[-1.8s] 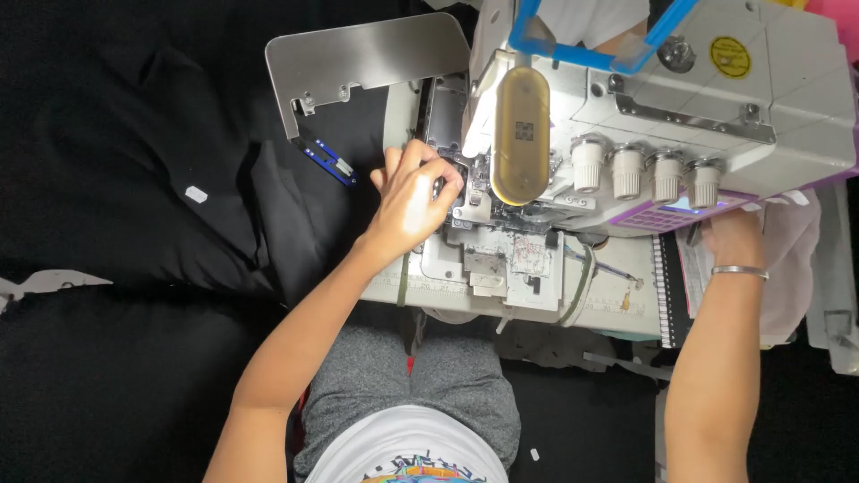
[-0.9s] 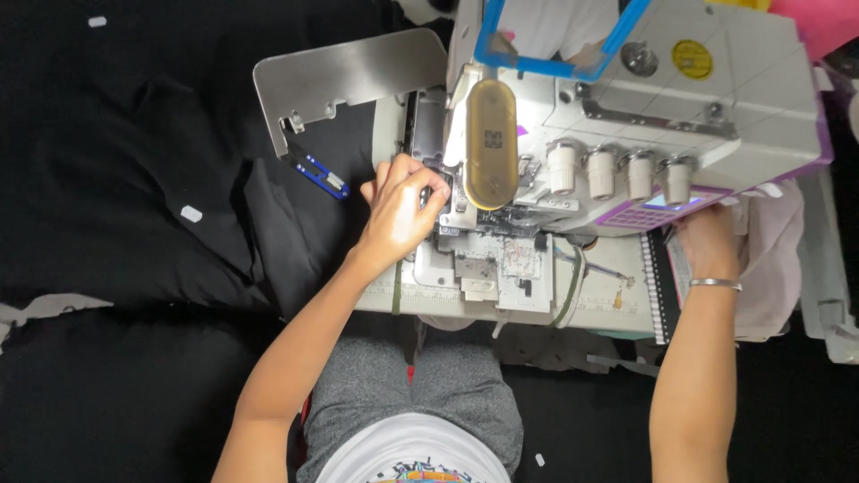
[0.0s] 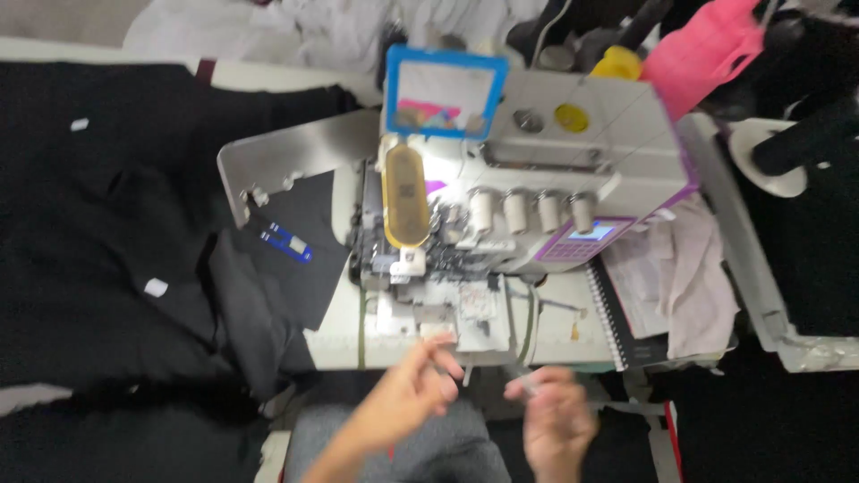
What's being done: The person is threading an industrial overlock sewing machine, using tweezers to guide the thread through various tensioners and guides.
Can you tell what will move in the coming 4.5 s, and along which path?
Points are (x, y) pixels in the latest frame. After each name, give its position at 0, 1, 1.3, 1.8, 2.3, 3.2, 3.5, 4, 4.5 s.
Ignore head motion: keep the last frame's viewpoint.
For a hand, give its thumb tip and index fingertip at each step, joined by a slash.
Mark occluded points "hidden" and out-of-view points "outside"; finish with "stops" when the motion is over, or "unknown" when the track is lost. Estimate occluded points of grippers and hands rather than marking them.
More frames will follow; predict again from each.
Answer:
metal tweezers: (526, 384) (492, 300) (471, 283) (455, 275) (453, 273) (449, 273) stops
left hand: (455, 386)/(456, 340) (396, 257)/(385, 241) (402, 244)/(387, 229) (394, 239)/(400, 238) (386, 239)/(394, 241) (407, 237)/(393, 238) (401, 238)/(378, 235) (395, 248)/(374, 237) (388, 238)/(384, 246)
right hand: (541, 399)/(540, 401) (502, 308)/(495, 296) (472, 288)/(470, 274) (449, 277)/(454, 272) (446, 273)/(449, 269) (446, 271)/(446, 271) (442, 275)/(444, 271) stops

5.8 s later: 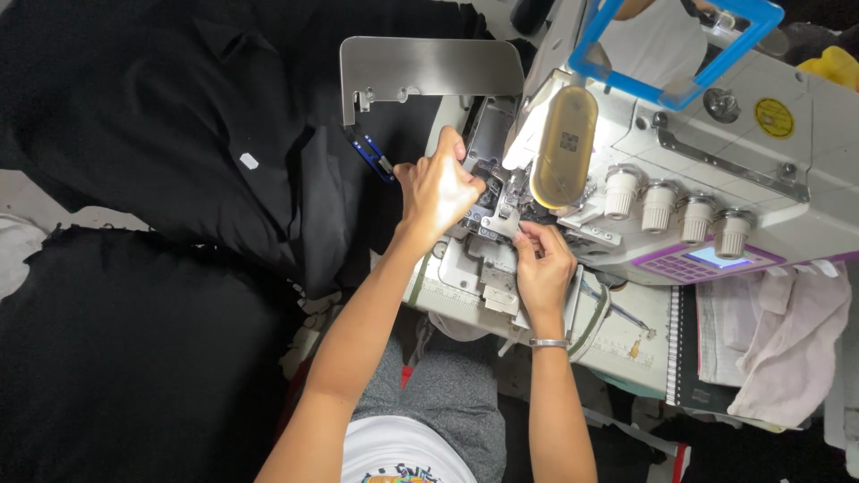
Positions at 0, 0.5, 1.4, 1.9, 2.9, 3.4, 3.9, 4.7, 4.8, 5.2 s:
metal tweezers: (532, 239) (530, 237) (534, 236) (541, 244) (667, 320) (557, 256) (588, 308) (637, 304) (643, 305) (673, 367)
left hand: (470, 182)/(461, 157) (469, 178)/(461, 151) (465, 193)/(449, 177) (469, 246)/(464, 236) (609, 328)/(609, 336) (582, 339)/(574, 343) (539, 253)/(555, 252) (385, 322)/(389, 319) (385, 319)/(389, 315) (412, 342)/(419, 333)
right hand: (518, 232)/(521, 226) (516, 230)/(519, 224) (534, 239)/(535, 238) (541, 248)/(539, 248) (630, 292)/(639, 282) (548, 261)/(551, 255) (561, 305)/(562, 297) (595, 317)/(587, 318) (600, 324)/(594, 326) (640, 366)/(630, 372)

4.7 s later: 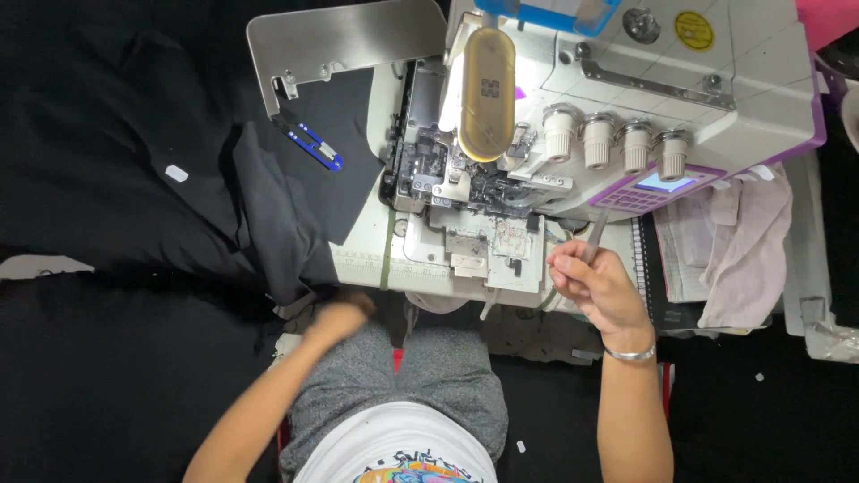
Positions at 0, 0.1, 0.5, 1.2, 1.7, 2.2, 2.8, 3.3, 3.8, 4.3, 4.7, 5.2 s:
metal tweezers: (593, 241) (599, 241) (636, 294) (532, 374) (536, 279) (494, 262) (436, 215) (347, 172) (436, 254) (461, 273) (550, 265) (538, 288)
metal presser foot arm: (455, 173) (455, 173) (455, 173) (455, 173) (455, 173) (455, 173) (449, 159) (407, 83) (380, 20) stops
left hand: (362, 311)/(367, 307) (361, 308)/(366, 303) (389, 324)/(396, 314) (483, 274)/(483, 276) (451, 336)/(458, 326) outside outside (373, 115)/(386, 107) (306, 17)/(325, 33) (429, 238)/(418, 236) (441, 169)/(438, 143) (460, 151)/(453, 161)
right hand: (557, 262)/(550, 265) (563, 267)/(558, 271) (606, 300)/(599, 308) (506, 373)/(502, 377) (503, 293)/(506, 308) (490, 224)/(488, 217) (443, 190)/(439, 174) (389, 152)/(377, 140) (449, 271)/(441, 243) (470, 329)/(463, 287) (541, 259)/(528, 253) (523, 280)/(515, 279)

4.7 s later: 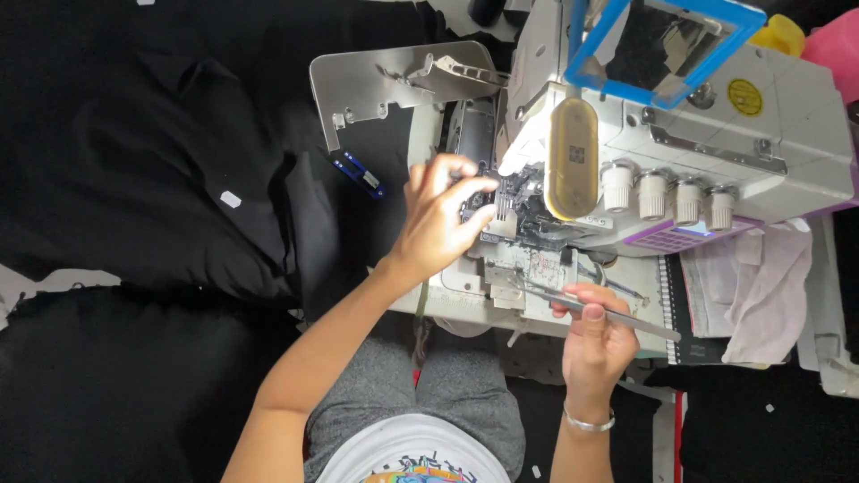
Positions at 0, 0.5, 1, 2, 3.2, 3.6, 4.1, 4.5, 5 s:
metal tweezers: (601, 311) (582, 328) (585, 335) (575, 335) (568, 336) (573, 337) (588, 339) (599, 318) (597, 330)
left hand: (492, 211)/(491, 186) (508, 192)/(499, 201) (459, 197)/(456, 189) (458, 198)/(460, 200) (500, 211)/(488, 212) (507, 212)/(503, 213) (499, 189)/(493, 204) (495, 196)/(480, 190) (494, 198)/(488, 192)
right hand: (592, 305)/(579, 297) (567, 320)/(558, 318) (573, 328)/(560, 326) (564, 329)/(553, 329) (556, 330)/(545, 329) (557, 332)/(547, 331) (576, 332)/(563, 331) (580, 309)/(568, 301) (576, 324)/(566, 316)

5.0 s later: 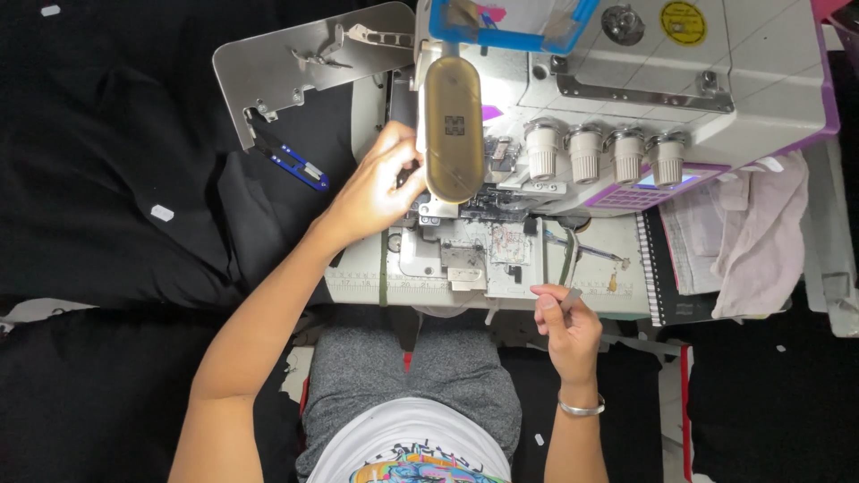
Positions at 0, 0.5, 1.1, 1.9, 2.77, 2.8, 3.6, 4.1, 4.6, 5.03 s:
metal tweezers: (566, 302) (561, 296) (528, 262) (493, 248) (523, 251) (524, 251) (509, 266) (505, 266) (496, 267) (489, 269)
left hand: (432, 175)/(425, 170) (420, 178)/(413, 181) (427, 176)/(421, 175) (424, 154)/(421, 152) (429, 159)/(420, 165) (429, 159)/(419, 165) (437, 194)/(419, 192) (435, 180)/(434, 174) (435, 171)/(427, 169) (446, 147)/(435, 153)
right hand: (545, 297)/(534, 290) (538, 299)/(527, 293) (523, 260)/(522, 250) (482, 238)/(481, 230) (502, 247)/(504, 256) (506, 249)/(508, 258) (490, 261)/(492, 267) (488, 263)/(490, 268) (478, 265)/(481, 269) (475, 264)/(476, 266)

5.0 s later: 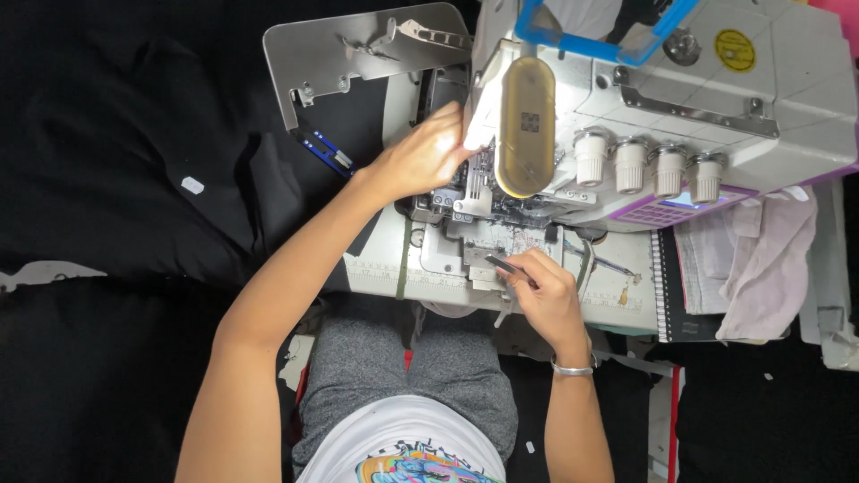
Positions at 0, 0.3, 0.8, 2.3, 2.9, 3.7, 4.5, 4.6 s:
metal tweezers: (511, 271) (507, 273) (507, 275) (529, 288) (522, 287) (517, 285) (476, 201) (476, 200)
left hand: (481, 148)/(468, 153) (475, 165)/(464, 158) (473, 177)/(463, 173) (483, 178)/(471, 179) (479, 178)/(476, 166) (462, 170)/(450, 167) (452, 198)/(438, 193) (452, 196)/(438, 193)
right hand: (497, 265)/(498, 267) (498, 271)/(496, 271) (497, 273)/(497, 274) (511, 283)/(509, 288) (506, 285)/(506, 287) (505, 283)/(504, 286) (494, 180)/(484, 172) (491, 184)/(481, 175)

